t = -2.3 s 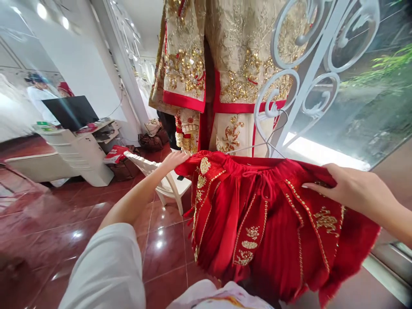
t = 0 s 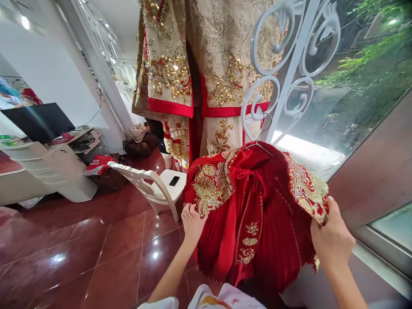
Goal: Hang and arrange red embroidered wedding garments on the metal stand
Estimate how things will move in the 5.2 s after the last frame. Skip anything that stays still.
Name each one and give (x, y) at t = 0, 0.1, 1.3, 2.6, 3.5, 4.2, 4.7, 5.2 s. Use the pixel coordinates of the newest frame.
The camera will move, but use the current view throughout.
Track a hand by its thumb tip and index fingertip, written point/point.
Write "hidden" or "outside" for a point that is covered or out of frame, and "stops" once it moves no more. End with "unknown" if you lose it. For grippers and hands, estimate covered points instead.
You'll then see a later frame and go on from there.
red jacket with gold embroidery: (257, 185) (256, 185) (253, 214) (252, 204) (250, 208) (247, 200) (245, 197) (249, 189)
left hand: (204, 211)/(195, 205) (200, 212)/(194, 205) (226, 265)/(229, 241) (246, 208)/(248, 211) (190, 168)/(192, 169) (221, 232)/(219, 229) (237, 247)/(240, 244) (208, 260)/(208, 258)
right hand: (316, 216)/(330, 199) (316, 220)/(329, 204) (269, 264)/(270, 235) (237, 197)/(243, 201) (323, 187)/(303, 182) (276, 243)/(280, 236) (243, 257)/(247, 240) (268, 267)/(273, 266)

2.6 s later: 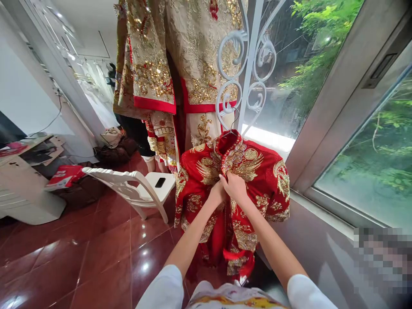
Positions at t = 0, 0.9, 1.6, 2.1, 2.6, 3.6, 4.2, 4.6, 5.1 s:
left hand: (227, 185)/(229, 187) (178, 157)/(179, 158) (210, 211)/(208, 209) (224, 220)/(227, 218) (201, 239)/(201, 238) (219, 254)/(217, 254) (219, 244)/(216, 245) (217, 245)/(216, 243) (217, 247)/(214, 244)
right hand: (219, 175)/(225, 179) (279, 160)/(268, 160) (253, 209)/(256, 205) (229, 225)/(231, 213) (250, 231)/(254, 231) (241, 248)/(241, 247) (234, 243)/(236, 243) (233, 246)/(233, 249) (237, 250)/(240, 246)

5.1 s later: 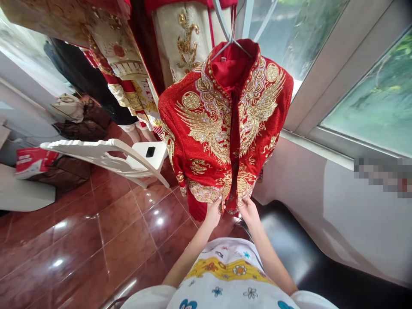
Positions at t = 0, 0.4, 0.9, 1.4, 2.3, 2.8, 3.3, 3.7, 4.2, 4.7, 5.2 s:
red jacket with gold embroidery: (229, 129) (227, 128) (230, 124) (228, 124) (229, 123) (229, 124) (228, 124) (229, 122) (229, 121) (226, 118) (225, 119)
left hand: (224, 197)/(220, 195) (231, 195)/(226, 188) (234, 194)/(228, 189) (233, 193)/(226, 187) (231, 193)/(223, 186) (233, 198)/(226, 193) (232, 196)/(225, 192) (232, 196)/(226, 191) (235, 192)/(230, 188) (233, 192)/(230, 189) (240, 197)/(236, 196)
right hand: (242, 196)/(245, 192) (241, 195)/(241, 193) (241, 197)/(241, 193) (236, 197)/(238, 192) (236, 198)/(237, 193) (235, 198)/(238, 195) (249, 205)/(251, 206) (232, 195)/(237, 202) (233, 193)/(234, 195) (233, 190)/(234, 195) (238, 193)/(240, 201)

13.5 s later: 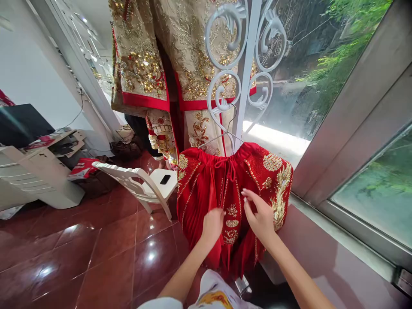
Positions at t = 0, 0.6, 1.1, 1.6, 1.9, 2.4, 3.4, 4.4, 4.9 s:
red pleated embroidered skirt: (232, 202) (228, 205) (227, 205) (228, 206) (229, 209) (229, 205) (231, 205) (227, 207) (223, 213)
left hand: (222, 211)/(224, 217) (234, 185)/(228, 192) (226, 201)/(227, 206) (225, 214)/(224, 218) (221, 187)/(227, 186) (219, 221)/(221, 216) (216, 185)/(213, 188) (175, 161)/(179, 151) (175, 164)/(178, 162)
right hand: (246, 200)/(241, 191) (236, 162)/(232, 156) (236, 161)/(230, 155) (235, 176)/(229, 175) (237, 193)/(238, 195) (240, 236)/(225, 215) (224, 205)/(227, 212) (282, 166)/(277, 160) unknown

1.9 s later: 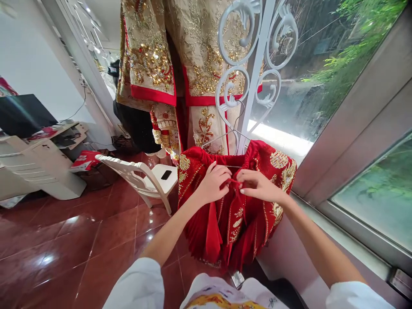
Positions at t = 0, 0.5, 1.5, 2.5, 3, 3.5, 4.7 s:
red pleated embroidered skirt: (233, 204) (232, 201) (234, 201) (230, 203) (225, 208) (233, 224) hidden
left hand: (225, 183)/(232, 182) (222, 215)/(224, 211) (220, 181)/(217, 183) (180, 156)/(184, 146) (179, 159)/(183, 157) (190, 186)/(193, 185) outside/(353, 277)
right hand: (242, 188)/(242, 191) (242, 231)/(228, 210) (227, 201)/(229, 208) (286, 165)/(282, 159) unknown

